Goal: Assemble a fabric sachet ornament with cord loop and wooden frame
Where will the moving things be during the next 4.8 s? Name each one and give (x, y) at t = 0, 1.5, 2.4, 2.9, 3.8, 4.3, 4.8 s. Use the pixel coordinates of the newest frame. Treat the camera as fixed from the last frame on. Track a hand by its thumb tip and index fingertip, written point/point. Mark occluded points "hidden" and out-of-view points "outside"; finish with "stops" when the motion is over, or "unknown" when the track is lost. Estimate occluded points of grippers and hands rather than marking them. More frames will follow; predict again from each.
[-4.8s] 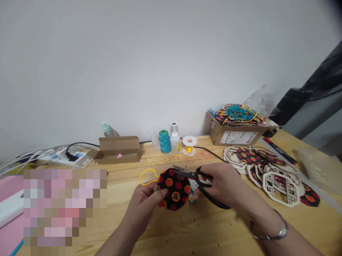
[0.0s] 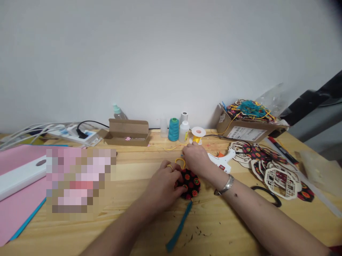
black floral fabric sachet with yellow loop and teal tassel: (188, 184) (186, 189) (182, 190) stops
left hand: (186, 188)/(183, 186) (170, 174)/(176, 169) (176, 171)/(180, 173) (175, 185)/(178, 187) (177, 184)/(175, 191) (173, 180)/(168, 186) (176, 185)/(181, 185)
right hand: (185, 155)/(185, 156) (197, 197)/(189, 179) (184, 196)/(177, 196) stops

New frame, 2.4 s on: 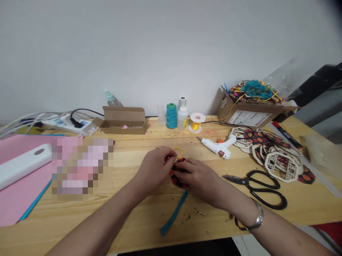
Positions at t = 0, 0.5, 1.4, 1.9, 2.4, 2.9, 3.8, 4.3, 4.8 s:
left hand: (173, 157)/(177, 159) (172, 170)/(175, 172) (174, 169)/(173, 176) (170, 166)/(166, 172) (172, 170)/(178, 170) (176, 171)/(179, 173) (182, 182)/(185, 186) (181, 185)/(183, 187) (181, 184)/(182, 185)
right hand: (181, 180)/(175, 180) (183, 177)/(175, 180) (183, 177)/(175, 179) (184, 177)/(176, 180) (183, 178)/(176, 181) (192, 164)/(192, 167) (189, 177)/(188, 179) (186, 174)/(180, 177) (186, 174)/(179, 179)

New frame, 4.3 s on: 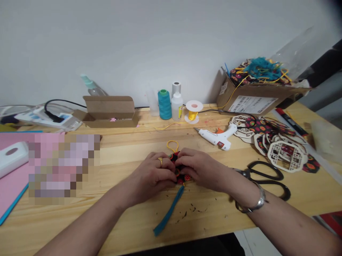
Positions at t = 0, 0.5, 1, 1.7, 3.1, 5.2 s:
left hand: (176, 182)/(178, 183) (175, 180)/(177, 181) (176, 179)/(174, 183) (170, 179)/(170, 183) (155, 189)/(145, 199) (146, 211)/(153, 199)
right hand: (181, 169)/(175, 173) (181, 169)/(173, 176) (181, 171)/(173, 176) (180, 170)/(172, 173) (178, 167)/(174, 172) (211, 220)/(194, 208)

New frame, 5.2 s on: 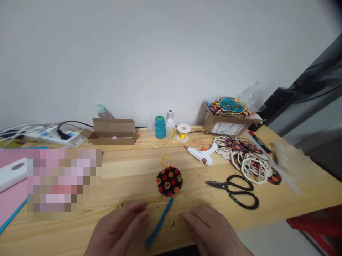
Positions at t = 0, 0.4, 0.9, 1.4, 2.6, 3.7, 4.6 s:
wooden lattice frame: (255, 170) (255, 170) (251, 165) (183, 174) (164, 175) (157, 176) (147, 173)
left hand: (141, 217)/(147, 207) (166, 195)/(160, 165) (161, 163)/(159, 151) (161, 167)/(164, 163) (162, 166)/(163, 168) (155, 165)/(156, 167) (142, 165)/(146, 163)
right hand: (195, 228)/(181, 218) (230, 178)/(232, 174) (241, 168)/(261, 163) (181, 186)/(186, 156) (217, 188)/(212, 175) (138, 129)/(143, 133) (141, 120)/(146, 123)

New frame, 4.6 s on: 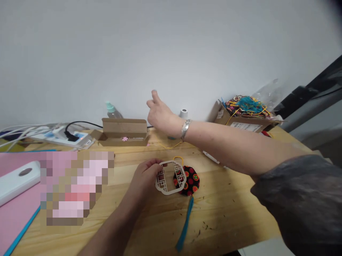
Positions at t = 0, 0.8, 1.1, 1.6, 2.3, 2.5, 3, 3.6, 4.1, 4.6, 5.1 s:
wooden lattice frame: (170, 178) (171, 170) (162, 151) (166, 156) (197, 210) (196, 206) (194, 201) (178, 179) (179, 182) (189, 192) (196, 213)
translucent squeeze bottle: hidden (213, 146) (211, 152) (197, 153) (160, 140) (154, 141) (158, 144) stops
left hand: (164, 169)/(167, 166) (166, 165)/(167, 163) (156, 154)/(156, 153) (159, 156)/(159, 155) (194, 195)/(190, 198) (192, 194)/(190, 196) (189, 192)/(189, 194) (173, 173)/(175, 172) (175, 173)/(175, 173) (180, 179)/(182, 179) (186, 198)/(186, 198)
right hand: (157, 119)/(163, 123) (203, 156)/(205, 154) (201, 159)/(200, 155) (198, 161)/(195, 148) (163, 152)/(160, 154) (156, 150)/(151, 149) (168, 158)/(160, 158) (207, 169)/(196, 162) (209, 171)/(198, 164) (225, 159)/(212, 152) (227, 161)/(213, 154)

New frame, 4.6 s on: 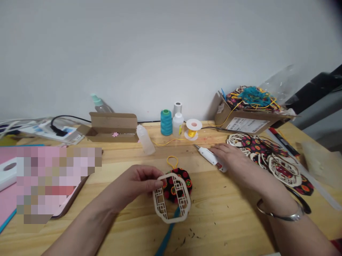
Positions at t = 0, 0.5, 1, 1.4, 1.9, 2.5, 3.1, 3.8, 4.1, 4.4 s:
white hot glue gun: (213, 159) (209, 158) (208, 166) (204, 169) (202, 171) (201, 172) (204, 171) (219, 168) (215, 170) (215, 170)
wooden lattice frame: (172, 198) (176, 224) (179, 207) (181, 220) (181, 216) (180, 213) (180, 211) (180, 217) stops
left hand: (163, 183)/(166, 183) (166, 205)/(167, 205) (170, 209)/(172, 204) (171, 206)/(173, 212) (171, 206)/(174, 210) (171, 204)/(171, 209) (172, 201)/(174, 206) (172, 205)/(173, 211) stops
right hand: (221, 160)/(207, 151) (221, 163)/(205, 154) (199, 175)/(206, 173) (195, 179)/(208, 177) (192, 181)/(208, 178) (191, 181)/(206, 179) (195, 179)/(210, 178) (213, 179)/(225, 177) (209, 180)/(223, 177) (209, 180)/(221, 178)

